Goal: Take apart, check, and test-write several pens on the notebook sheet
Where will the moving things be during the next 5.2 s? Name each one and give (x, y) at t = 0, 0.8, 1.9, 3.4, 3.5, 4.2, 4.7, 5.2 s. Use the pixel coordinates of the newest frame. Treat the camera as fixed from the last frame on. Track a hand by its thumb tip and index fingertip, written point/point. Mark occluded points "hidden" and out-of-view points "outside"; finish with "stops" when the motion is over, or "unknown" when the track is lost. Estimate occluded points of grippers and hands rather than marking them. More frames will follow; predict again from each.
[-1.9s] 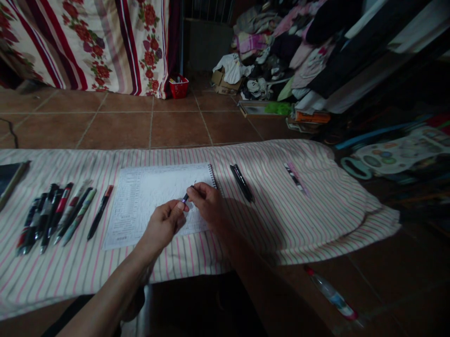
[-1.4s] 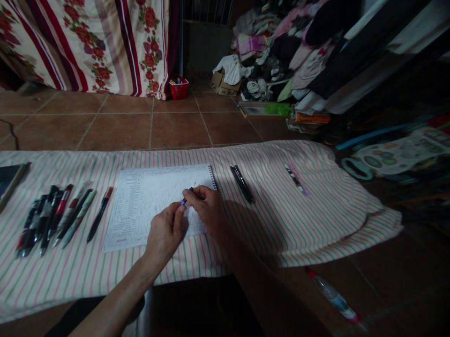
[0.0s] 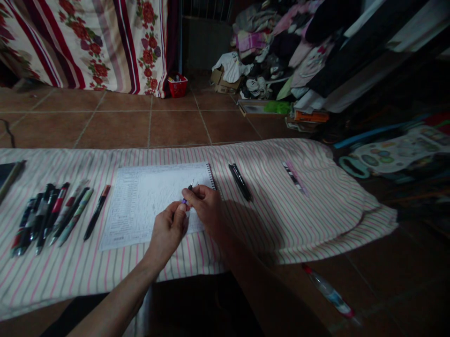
right hand: (183, 189)/(188, 199) (180, 190)/(181, 198) (186, 189)/(181, 197) (178, 194)/(183, 199) (180, 193)/(185, 200) (178, 191)/(177, 196) (185, 192)/(188, 201) (180, 191)/(184, 197)

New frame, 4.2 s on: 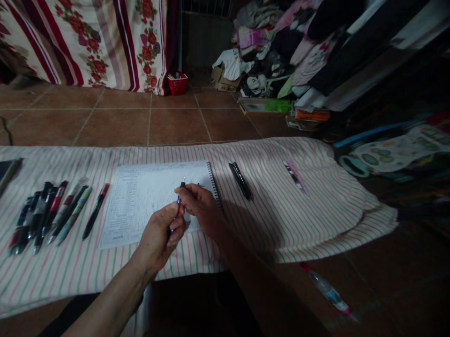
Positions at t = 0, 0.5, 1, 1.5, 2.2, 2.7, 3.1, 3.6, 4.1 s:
small black pen grip sleeve: (182, 185) (191, 187) (184, 186) (189, 188) (187, 186) (189, 185) (187, 185) (189, 182) (191, 183)
right hand: (178, 190)/(177, 195) (185, 191)/(188, 200) (180, 190)/(184, 196) (185, 191)/(188, 200) (181, 191)/(187, 196) (188, 187)/(188, 195) (180, 190)/(187, 199) (188, 185)/(185, 193) (187, 187)/(186, 194)

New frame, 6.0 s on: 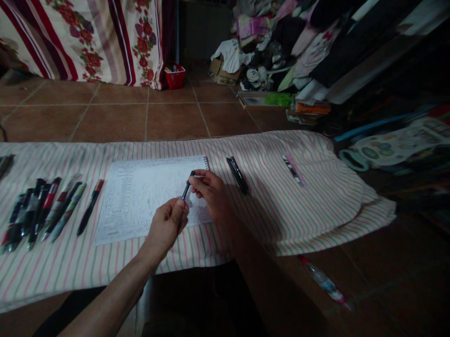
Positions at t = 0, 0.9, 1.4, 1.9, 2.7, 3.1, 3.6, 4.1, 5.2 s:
purple pen: (184, 198) (182, 199) (182, 197) (180, 196) (183, 196) (182, 195) (182, 196) (184, 195) (174, 196)
small black pen grip sleeve: (193, 174) (211, 169) (204, 175) (198, 180) hidden hidden hidden hidden hidden
left hand: (188, 198)/(187, 212) (188, 200)/(186, 213) (188, 198)/(187, 211) (184, 197)/(184, 208) (187, 198)/(188, 206) (185, 197)/(186, 204) (185, 201)/(186, 204) (187, 198)/(189, 202) (178, 201)/(176, 201)
right hand: (189, 178)/(193, 174) (208, 172)/(212, 169) (204, 177)/(207, 176) (198, 183)/(200, 184) (193, 177)/(190, 181) (186, 182)/(187, 186) (183, 184)/(188, 193) (186, 181)/(189, 191) (194, 176)/(192, 177)

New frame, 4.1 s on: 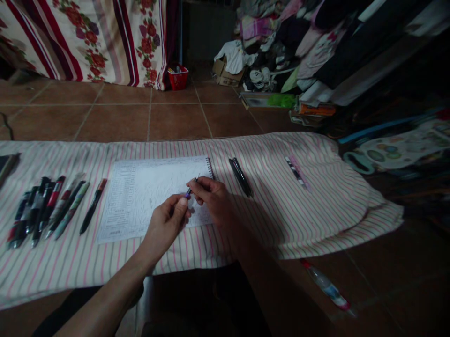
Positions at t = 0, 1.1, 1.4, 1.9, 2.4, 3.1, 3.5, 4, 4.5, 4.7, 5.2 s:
purple pen: (186, 196) (177, 197) (176, 198) (174, 197) (178, 200) (183, 200) (181, 199) (178, 197) (184, 201) stops
left hand: (189, 199)/(191, 202) (180, 202)/(178, 201) (179, 202)/(175, 204) (175, 202)/(173, 205) (179, 206)/(181, 206) (184, 201)/(189, 212) (185, 201)/(188, 213) (184, 203)/(185, 203) (189, 205)/(190, 217) (186, 204)/(186, 216) (183, 206)/(183, 219)
right hand: (189, 181)/(191, 192) (196, 176)/(195, 178) (196, 176)/(193, 178) (190, 179)/(191, 179) (182, 186)/(178, 193) (185, 184)/(180, 188) (185, 187)/(180, 186) (182, 187)/(179, 187) (185, 186)/(181, 193) (184, 186)/(178, 192) (192, 181)/(186, 184)

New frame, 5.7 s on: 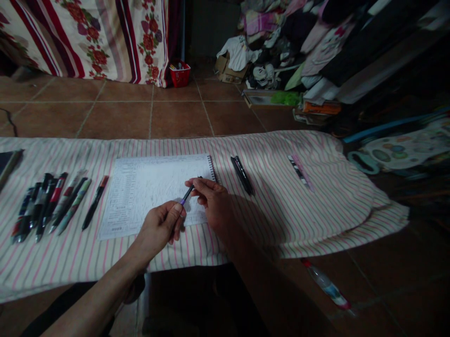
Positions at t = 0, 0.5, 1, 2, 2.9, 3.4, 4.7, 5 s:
purple pen: (183, 200) (177, 198) (179, 191) (179, 181) (187, 182) (188, 189) (185, 190) (181, 194)
left hand: (184, 204)/(186, 216) (180, 203)/(181, 211) (160, 186)/(175, 193) (152, 187)/(157, 180) (164, 196)/(168, 183) (176, 202)/(180, 191) (183, 202)/(180, 195) (182, 203)/(180, 199)
right hand: (194, 179)/(189, 182) (188, 180)/(182, 178) (202, 174)/(201, 173) (202, 178)/(200, 173) (207, 171)/(208, 170) (206, 174)/(206, 172) (201, 176)/(199, 173) (195, 179)/(192, 178)

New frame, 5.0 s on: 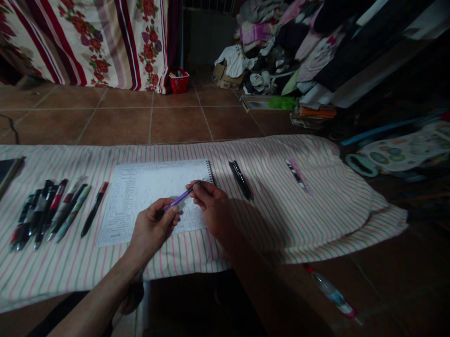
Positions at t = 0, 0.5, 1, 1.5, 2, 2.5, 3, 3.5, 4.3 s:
purple pen: (179, 199) (178, 201) (181, 203) (185, 204) (183, 205) (181, 204) (180, 205) (178, 207) (178, 208)
left hand: (180, 208)/(178, 205) (179, 209)/(180, 206) (182, 211)/(181, 206) (184, 213)/(186, 215) (179, 208)/(191, 220) (183, 209)/(190, 216) (184, 209)/(186, 219) (181, 210)/(183, 219) (179, 212)/(182, 223)
right hand: (193, 185)/(190, 184) (193, 183)/(189, 183) (194, 183)/(191, 187) (196, 183)/(191, 190) (192, 187)/(186, 184) (185, 192)/(183, 193) (183, 194)/(180, 193) (190, 186)/(186, 187) (193, 186)/(189, 189)

